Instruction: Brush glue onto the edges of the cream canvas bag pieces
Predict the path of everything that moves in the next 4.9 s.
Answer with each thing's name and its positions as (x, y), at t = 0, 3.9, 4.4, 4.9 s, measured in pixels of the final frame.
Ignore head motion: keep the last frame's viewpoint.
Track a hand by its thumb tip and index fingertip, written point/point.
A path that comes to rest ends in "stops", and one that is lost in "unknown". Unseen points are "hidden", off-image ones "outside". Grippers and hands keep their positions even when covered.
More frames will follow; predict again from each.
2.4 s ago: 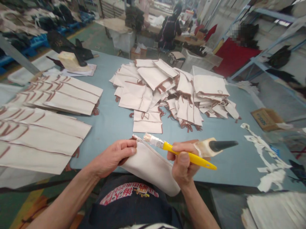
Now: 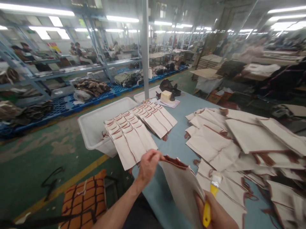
yellow-handled glue brush: (210, 200) (212, 228) outside outside
cream canvas bag piece with brown trim: (182, 188) (136, 150) (151, 163) (151, 163)
left hand: (156, 157)/(159, 158) (140, 130)/(139, 130) (198, 168)/(195, 165) (211, 182)/(210, 183)
right hand: (197, 198)/(196, 192) (200, 221)/(198, 216) outside outside

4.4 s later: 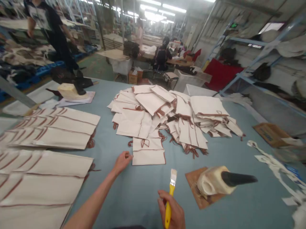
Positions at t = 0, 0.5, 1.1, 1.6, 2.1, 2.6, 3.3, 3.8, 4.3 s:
yellow-handled glue brush: (170, 198) (185, 194) (194, 182) (193, 175) (205, 214) (185, 204) (186, 209) (201, 188) hidden
cream canvas bag piece with brown trim: (148, 151) (152, 155) (161, 172) (166, 173) (172, 205) (147, 189) (151, 193) (155, 206) (158, 213)
left hand: (132, 153)/(131, 152) (144, 155)/(145, 155) (152, 178)/(150, 171) (141, 177)/(138, 175) (157, 194)/(162, 190) (155, 205)/(157, 215) outside outside outside
right hand: (161, 200)/(160, 197) (176, 193)/(175, 189) (186, 174)/(186, 177) (181, 178)/(180, 181) (186, 212)/(187, 225) (173, 207)/(172, 211) (172, 213)/(175, 212) (186, 184)/(190, 191) unknown

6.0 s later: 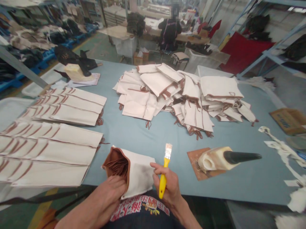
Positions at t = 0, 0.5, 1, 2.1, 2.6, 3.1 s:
yellow-handled glue brush: (165, 170) (207, 170) (186, 208) outside (178, 186) (175, 206)
cream canvas bag piece with brown trim: (131, 172) (143, 164) (145, 161) (145, 169) (142, 164) (145, 164)
left hand: (116, 197)/(133, 190) (136, 157)/(138, 161) (133, 168)/(135, 181) (137, 179)/(136, 194) (137, 176)/(135, 194) (137, 175)/(135, 192)
right hand: (155, 174)/(154, 174) (228, 168)/(192, 156) (185, 221)/(170, 201) outside/(161, 225) (189, 176)/(179, 182) (178, 196)/(166, 200)

